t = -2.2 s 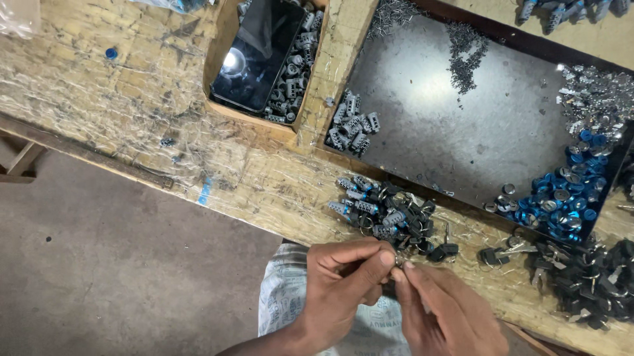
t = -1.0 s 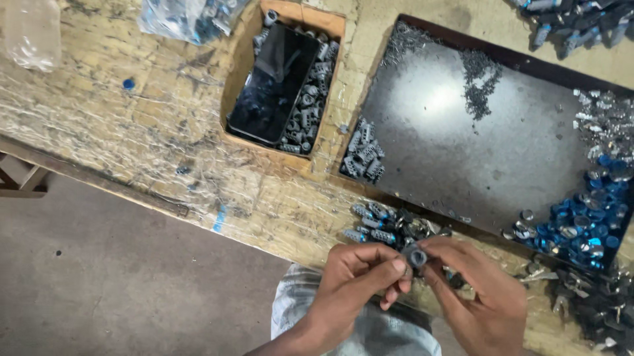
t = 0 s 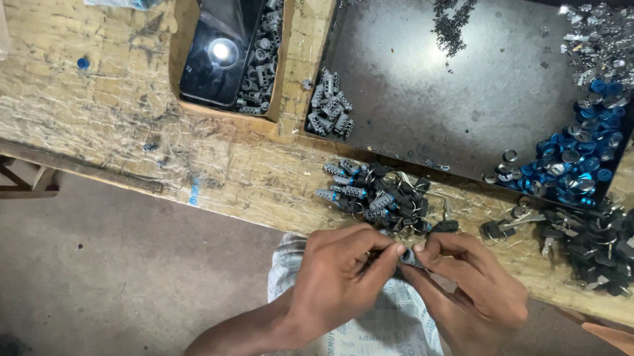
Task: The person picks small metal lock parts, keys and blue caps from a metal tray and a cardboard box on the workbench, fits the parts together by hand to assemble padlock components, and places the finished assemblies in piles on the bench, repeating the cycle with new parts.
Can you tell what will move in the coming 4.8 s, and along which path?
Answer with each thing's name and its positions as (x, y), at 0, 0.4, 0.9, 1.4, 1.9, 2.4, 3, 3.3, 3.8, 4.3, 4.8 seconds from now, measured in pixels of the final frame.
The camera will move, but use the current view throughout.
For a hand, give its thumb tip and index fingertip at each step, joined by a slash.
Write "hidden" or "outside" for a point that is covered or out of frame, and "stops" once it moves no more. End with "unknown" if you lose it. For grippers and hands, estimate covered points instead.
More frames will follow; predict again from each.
grey lock cylinder: (407, 256) (398, 257) (358, 238) (404, 266) (426, 303) (419, 311) (386, 256) (397, 264) (370, 268) (405, 237) (435, 210)
blue cap: hidden hidden hidden hidden (424, 304) (416, 308) (381, 256) (391, 264) (367, 266) (416, 247) hidden
black-headed keys on a ring: (498, 228) (498, 228) (498, 228) (498, 228) (498, 228) (498, 228) (506, 229) (448, 299) (421, 292) (439, 250) (444, 219)
left hand: (401, 250)/(395, 247) (398, 262)/(389, 249) (351, 239)/(353, 231) (404, 267)/(399, 262) (417, 311)/(413, 304) (427, 310)/(433, 307) (384, 259)/(383, 247) (397, 270)/(394, 256) (375, 273)/(376, 260) (401, 254)/(419, 236) (429, 246)/(445, 221)
right hand: (405, 260)/(424, 246) (381, 279)/(402, 262) (511, 152)/(519, 150) (494, 153)/(499, 136) (427, 303)/(439, 294) (404, 319)/(423, 317) (481, 238)/(497, 230) (449, 273)/(436, 268) (415, 277)/(417, 273) (444, 258)/(444, 233) (554, 63)/(559, 60)

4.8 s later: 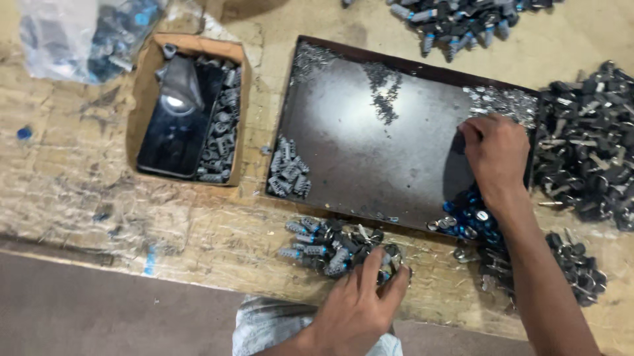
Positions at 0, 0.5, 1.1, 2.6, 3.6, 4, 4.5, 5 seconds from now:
small silver lock part: hidden (378, 291) (320, 262) (346, 281) (315, 251) (322, 263) (313, 258) (346, 275)
left hand: (386, 291)/(397, 266) (376, 291)/(380, 293) (312, 263)/(315, 262) (336, 286)/(335, 286) (312, 255)/(317, 265) (319, 270)/(324, 276) (308, 264)/(315, 268) (333, 275)/(345, 274)
right hand: (464, 126)/(468, 123) (383, 301)/(391, 283) (413, 152)/(400, 140) (355, 285)/(354, 277) (338, 114)/(336, 109) (358, 117)/(352, 111) (356, 113)/(352, 108) (355, 289)/(361, 287)

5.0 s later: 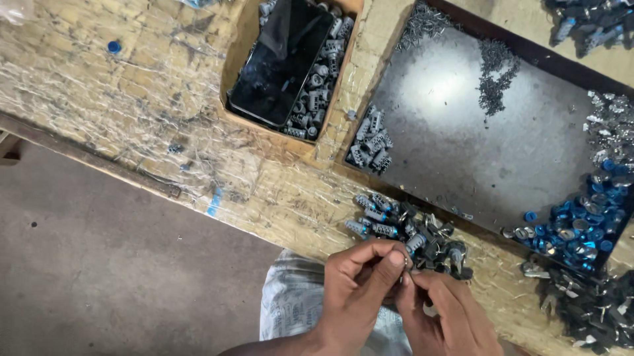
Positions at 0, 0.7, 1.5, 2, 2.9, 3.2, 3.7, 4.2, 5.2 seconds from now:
grey lock cylinder: hidden hidden hidden (435, 174) (418, 288) (420, 293) (395, 293) (382, 285) (387, 332)
blue cap: (530, 216) (530, 216) (530, 216) (530, 216) (530, 216) (530, 216) (530, 216) (530, 216) (421, 347)
small silver lock part: (405, 262) (423, 293) (387, 249) (372, 229) (415, 278) (421, 286) hidden hidden hidden
left hand: (396, 260)/(406, 261) (413, 288)/(422, 288) (380, 253)/(386, 260) (366, 230)/(376, 245) (409, 281)/(405, 290) (417, 287)/(411, 283) (396, 291)/(396, 283) (383, 281)/(383, 273) (386, 339)/(390, 333)
right hand: (409, 278)/(418, 278) (426, 292)/(439, 299) (429, 174)/(429, 166) (442, 185)/(444, 167) (419, 299)/(433, 286) (418, 304)/(431, 287) (451, 283)/(466, 275) (511, 205)/(519, 199) (386, 347)/(409, 346)

